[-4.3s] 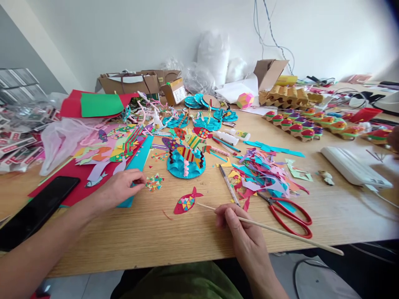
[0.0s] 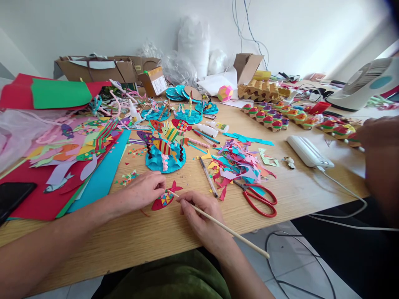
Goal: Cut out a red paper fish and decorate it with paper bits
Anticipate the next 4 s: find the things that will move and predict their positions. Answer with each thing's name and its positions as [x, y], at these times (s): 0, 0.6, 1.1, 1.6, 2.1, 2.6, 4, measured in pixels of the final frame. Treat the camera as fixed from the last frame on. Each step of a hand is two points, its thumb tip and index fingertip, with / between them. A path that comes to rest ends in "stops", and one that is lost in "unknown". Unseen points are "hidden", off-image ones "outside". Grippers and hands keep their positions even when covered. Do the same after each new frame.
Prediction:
left hand: [164, 189]/[159, 194] [166, 189]/[161, 195] [164, 189]/[160, 193] [155, 201]/[157, 208] [155, 202]/[164, 201] [150, 200]/[169, 197] [152, 198]/[169, 197]

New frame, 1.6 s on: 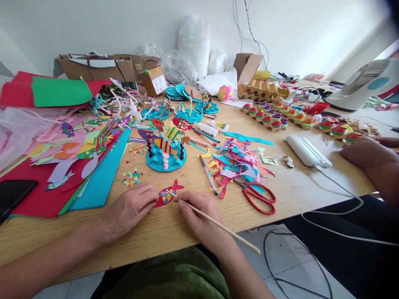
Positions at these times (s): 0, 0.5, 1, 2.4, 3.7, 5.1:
left hand: [156, 198]/[158, 206] [156, 200]/[165, 199] [151, 198]/[170, 195] stops

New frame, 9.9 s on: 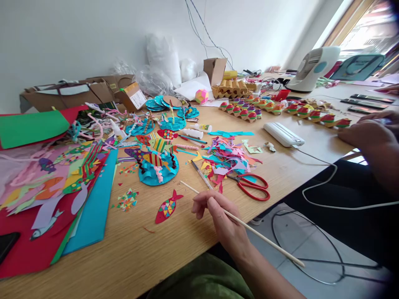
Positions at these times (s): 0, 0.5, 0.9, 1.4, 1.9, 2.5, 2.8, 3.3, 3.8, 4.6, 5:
long wooden stick: [242, 223] [240, 222] [241, 218] [237, 221] [230, 221] [235, 223] [237, 223] [233, 223] [233, 221] [238, 221] [237, 221]
right hand: [206, 199]/[193, 204] [206, 198]/[197, 198] [204, 204]/[201, 207] [194, 213]/[193, 220] [193, 214]/[193, 224] [192, 214]/[192, 221] [193, 214]/[192, 222] [194, 216]/[193, 221] stops

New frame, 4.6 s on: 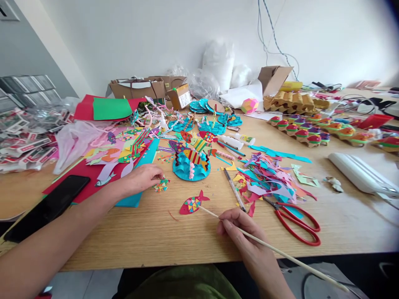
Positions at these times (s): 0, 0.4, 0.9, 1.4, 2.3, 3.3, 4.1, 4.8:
long wooden stick: [273, 248] [273, 248] [268, 245] [267, 244] [255, 247] [261, 261] [264, 260] [242, 212]
tiny blue paper triangle: hidden hidden hidden hidden hidden hidden [171, 189] [185, 196]
left hand: [160, 181]/[162, 182] [161, 181]/[165, 183] [162, 180]/[161, 184] [176, 188]/[171, 188] [176, 187]/[177, 189] [164, 183]/[164, 186] [174, 188]/[173, 189] [198, 202]/[194, 195]
right hand: [222, 219]/[219, 224] [222, 218]/[219, 224] [223, 218]/[220, 224] [224, 218]/[220, 223] [212, 212]/[202, 213] [212, 221]/[204, 223] [216, 221]/[207, 221] [234, 205]/[230, 195]

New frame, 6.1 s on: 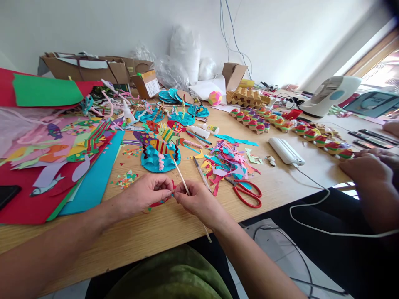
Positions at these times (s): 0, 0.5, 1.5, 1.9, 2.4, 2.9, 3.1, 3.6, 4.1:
long wooden stick: [192, 201] [193, 203] [189, 209] [194, 203] [193, 201] [193, 193] [189, 190] [185, 189] [184, 190]
left hand: [174, 194]/[170, 197] [169, 192]/[163, 196] [172, 199]/[169, 204] [175, 199]/[170, 204] [175, 198]/[171, 201] [152, 205]/[159, 200] [152, 204]/[162, 202] stops
right hand: [175, 195]/[177, 199] [174, 194]/[177, 197] [171, 197]/[175, 202] [174, 195]/[179, 200] [176, 193]/[180, 201] [179, 188]/[179, 193] [176, 187]/[175, 193] [172, 186]/[170, 191] [172, 186]/[170, 191]

